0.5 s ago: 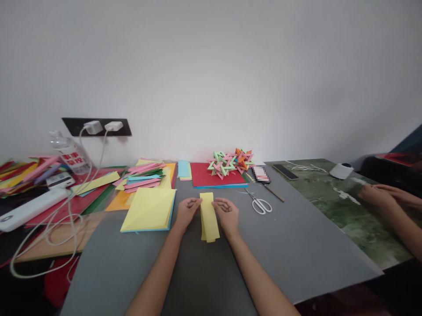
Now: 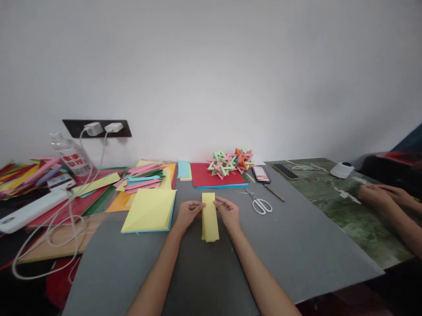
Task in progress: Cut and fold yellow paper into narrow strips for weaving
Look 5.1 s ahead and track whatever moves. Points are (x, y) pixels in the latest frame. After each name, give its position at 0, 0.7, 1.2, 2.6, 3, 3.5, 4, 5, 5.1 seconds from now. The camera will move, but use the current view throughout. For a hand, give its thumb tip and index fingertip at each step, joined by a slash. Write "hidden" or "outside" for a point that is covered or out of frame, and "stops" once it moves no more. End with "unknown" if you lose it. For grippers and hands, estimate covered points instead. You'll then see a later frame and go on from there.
folded yellow paper strip: (210, 217) (207, 216) (209, 214) (207, 208) (210, 204) (209, 203) (209, 199) (207, 192) (207, 192)
right hand: (216, 203)/(216, 198) (213, 204)/(211, 205) (215, 203)/(214, 206) (211, 207)/(210, 207) (214, 205)/(212, 205) (213, 205)/(211, 206) stops

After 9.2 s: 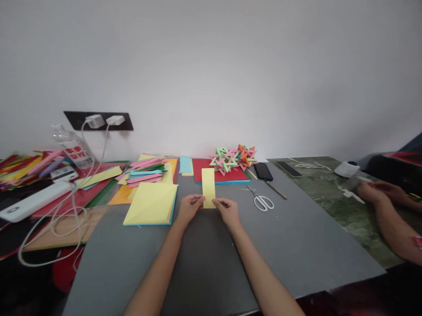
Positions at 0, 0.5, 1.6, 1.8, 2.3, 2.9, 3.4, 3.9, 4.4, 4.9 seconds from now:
folded yellow paper strip: (209, 188) (210, 190) (206, 195) (208, 198) (207, 204) (208, 214) (215, 210) (224, 204) (211, 187) (206, 184)
left hand: (206, 198)/(205, 197) (206, 200)/(207, 201) (204, 198)/(205, 198) (205, 199)/(205, 199) (204, 198)/(203, 198) (204, 198)/(203, 198) (212, 207)/(211, 206) (215, 210)/(215, 214) (205, 198)/(206, 200) (204, 197)/(203, 201)
right hand: (214, 201)/(212, 201) (217, 200)/(215, 198) (212, 203)/(208, 202) (213, 203)/(208, 201) (213, 203)/(208, 203) (212, 203)/(206, 203) (223, 195)/(218, 197) (237, 194)/(231, 195) (215, 199)/(211, 203) (213, 200)/(209, 199)

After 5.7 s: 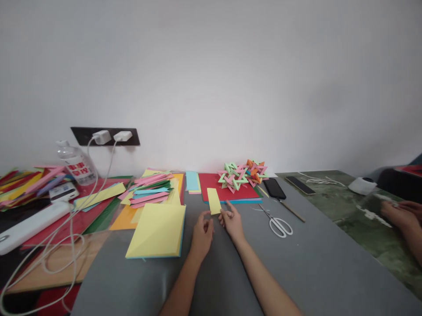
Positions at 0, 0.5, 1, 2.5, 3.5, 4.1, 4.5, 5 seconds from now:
stack of yellow and blue square paper: (158, 230) (160, 230) (159, 232) (206, 244) stops
left hand: (214, 220)/(213, 213) (177, 247)/(165, 232) (174, 257)/(166, 233) (206, 227)/(210, 218) (208, 201)/(210, 202) (208, 201)/(212, 199) (211, 207)/(216, 202) (214, 228)/(215, 219)
right hand: (223, 210)/(225, 202) (224, 207)/(221, 208) (176, 250)/(172, 234) (219, 215)/(220, 202) (220, 203)/(218, 198) (250, 197)/(249, 194) (293, 213)/(294, 213) (293, 208)/(293, 208)

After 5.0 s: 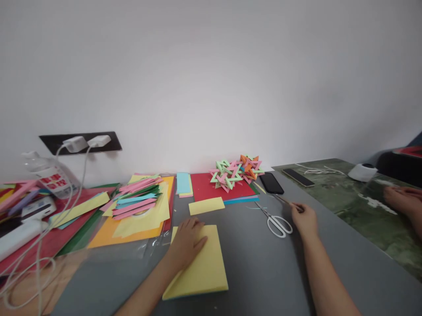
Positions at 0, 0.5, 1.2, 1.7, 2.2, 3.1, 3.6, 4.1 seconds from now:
folded yellow paper strip: (206, 206) (206, 206) (207, 210) (208, 210) (207, 211) (208, 211) (208, 210) (213, 211)
stack of yellow and blue square paper: (196, 259) (213, 283) stops
slim pen-like craft knife: (289, 204) (266, 196) (216, 215) (219, 218) (223, 217) (237, 213) (245, 211) (220, 223)
left hand: (204, 237)/(206, 227) (208, 229)/(209, 217) (200, 216)/(202, 215) stops
right hand: (291, 205)/(291, 205) (274, 194)/(271, 200) (212, 210)/(214, 216) (209, 219)/(209, 218) (215, 220)/(214, 219) (228, 215)/(227, 215) (235, 211)/(234, 211) (208, 223)/(208, 225)

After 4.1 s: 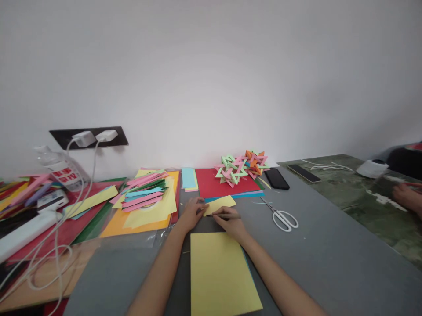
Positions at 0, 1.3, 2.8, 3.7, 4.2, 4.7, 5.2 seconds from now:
slim pen-like craft knife: (226, 216) (230, 213) (234, 214) (241, 210) (253, 205) (232, 215) (226, 221)
left hand: (206, 210)/(210, 207) (206, 211)/(210, 208) (212, 216)/(215, 210) (212, 216)/(215, 211) (212, 217)/(215, 212) (209, 219)/(214, 209) (209, 215)/(213, 207)
right hand: (214, 216)/(214, 217) (221, 213)/(220, 215) (222, 214)/(225, 215) (232, 210)/(235, 211) (243, 204)/(245, 206) (223, 213)/(228, 216) (214, 220)/(219, 223)

